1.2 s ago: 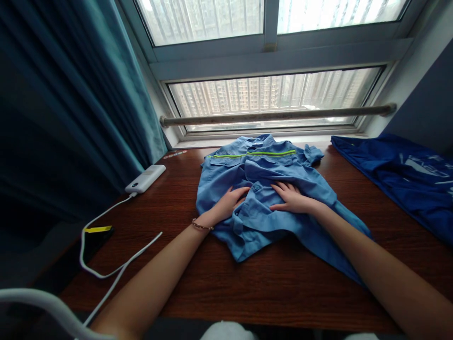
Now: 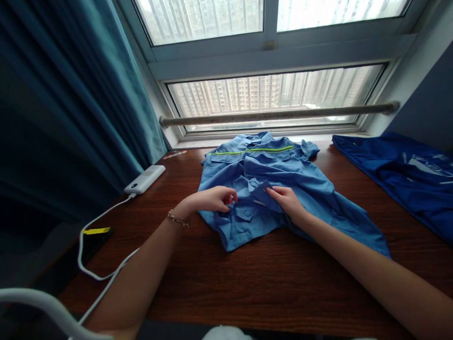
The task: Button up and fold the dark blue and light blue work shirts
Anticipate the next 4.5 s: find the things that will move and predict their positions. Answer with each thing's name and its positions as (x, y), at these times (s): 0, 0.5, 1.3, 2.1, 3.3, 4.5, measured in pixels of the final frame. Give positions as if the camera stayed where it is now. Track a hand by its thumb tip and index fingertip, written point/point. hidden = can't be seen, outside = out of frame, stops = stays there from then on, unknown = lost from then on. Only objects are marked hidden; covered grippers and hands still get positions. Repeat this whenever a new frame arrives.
left hand: (227, 210)/(237, 206) (262, 220)/(260, 213) (262, 205)/(259, 199) (258, 206)/(256, 203) (259, 199)/(253, 199) (253, 224)/(252, 201)
right hand: (268, 190)/(265, 197) (272, 191)/(269, 187) (264, 196)/(260, 198) (265, 193)/(265, 207) (259, 204)/(262, 198) (280, 216)/(280, 202)

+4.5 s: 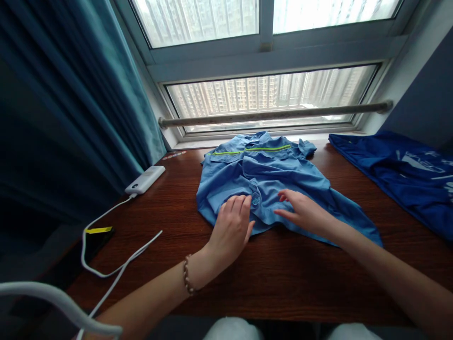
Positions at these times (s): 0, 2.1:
light blue work shirt: (270, 189) (267, 243)
left hand: (252, 220)/(250, 198) (193, 227)/(198, 221)
right hand: (277, 212)/(277, 199) (349, 202)/(335, 200)

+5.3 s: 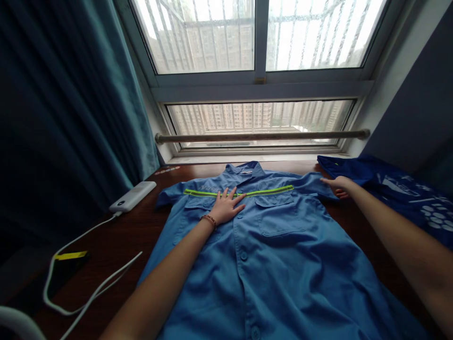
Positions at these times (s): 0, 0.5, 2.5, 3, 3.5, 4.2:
left hand: (245, 206)/(246, 195) (241, 201)/(240, 191) (178, 183)/(187, 194) (183, 176)/(185, 179) unknown
right hand: (319, 184)/(331, 189) (287, 169)/(287, 166) (277, 188)/(279, 185) (277, 188)/(279, 185) (277, 187)/(279, 185) (284, 190)/(285, 183)

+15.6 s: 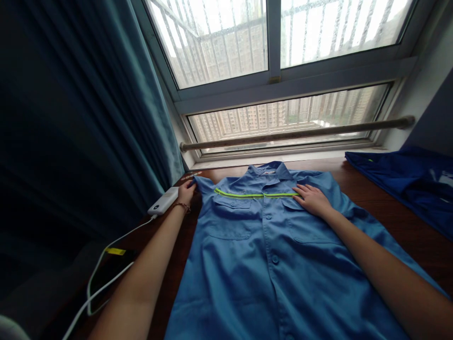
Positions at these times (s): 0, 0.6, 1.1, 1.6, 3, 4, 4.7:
light blue work shirt: (276, 250) (276, 250) (276, 250) (277, 250) (269, 243) stops

